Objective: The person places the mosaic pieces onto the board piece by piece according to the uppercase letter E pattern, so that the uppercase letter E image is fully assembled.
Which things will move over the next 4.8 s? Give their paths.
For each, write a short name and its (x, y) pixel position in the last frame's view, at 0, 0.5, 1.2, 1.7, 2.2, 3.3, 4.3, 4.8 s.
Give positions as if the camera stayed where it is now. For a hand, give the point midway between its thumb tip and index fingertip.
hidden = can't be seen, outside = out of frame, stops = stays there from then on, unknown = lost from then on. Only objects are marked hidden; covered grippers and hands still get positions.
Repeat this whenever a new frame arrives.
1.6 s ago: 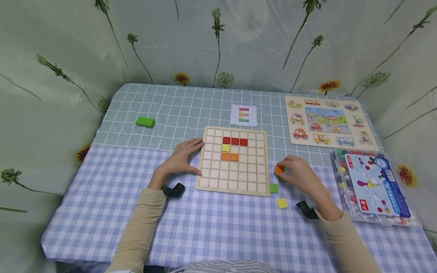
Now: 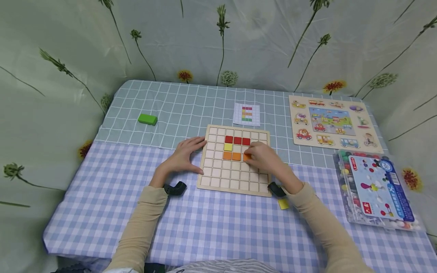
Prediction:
yellow square tile: (284, 204) (284, 204) (284, 204) (284, 204) (284, 204) (276, 191) (241, 166) (232, 166)
right hand: (244, 158) (245, 158) (271, 175) (283, 188) (284, 198) (274, 194) (238, 169) (229, 168)

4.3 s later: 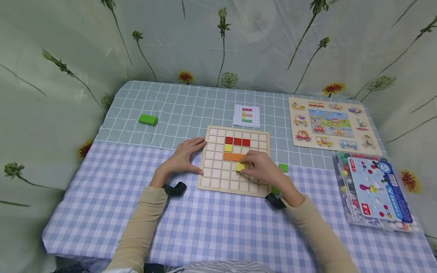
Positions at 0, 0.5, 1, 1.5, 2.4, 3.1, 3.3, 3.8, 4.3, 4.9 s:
yellow square tile: (240, 167) (231, 167) (228, 166) stops
green square tile: (283, 168) (283, 168) (283, 168) (283, 168) hidden (283, 167) (283, 167) (283, 167) (283, 168) (267, 169)
right hand: (238, 170) (229, 168) (226, 167) (226, 167) (256, 168) (283, 168) (284, 168) (283, 168) (283, 169) (266, 170)

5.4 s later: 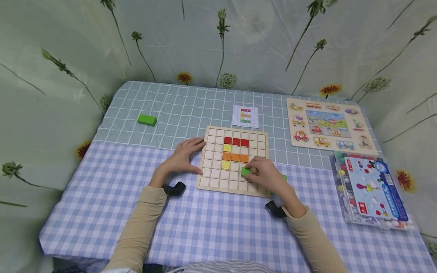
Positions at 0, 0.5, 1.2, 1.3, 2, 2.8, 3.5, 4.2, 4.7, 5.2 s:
green square tile: (246, 172) (232, 175) (226, 174) stops
green square tile: (285, 177) (285, 177) (285, 177) (285, 177) (285, 177) (283, 177) (283, 178) (273, 176) (257, 174) (242, 174)
right hand: (243, 174) (229, 178) (223, 175) (222, 175) (240, 173) (277, 175) (281, 179) (271, 177) (253, 175) (238, 176)

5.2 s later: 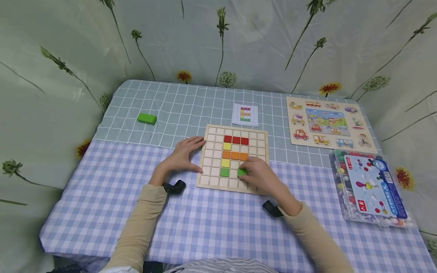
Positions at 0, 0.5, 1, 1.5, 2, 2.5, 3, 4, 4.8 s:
green square tile: (274, 188) (274, 188) (274, 188) (274, 188) (274, 188) (274, 188) (275, 187) (250, 174) (243, 173)
right hand: (237, 174) (232, 175) (230, 174) (250, 171) (267, 175) (272, 181) (273, 189) (247, 176) (240, 177)

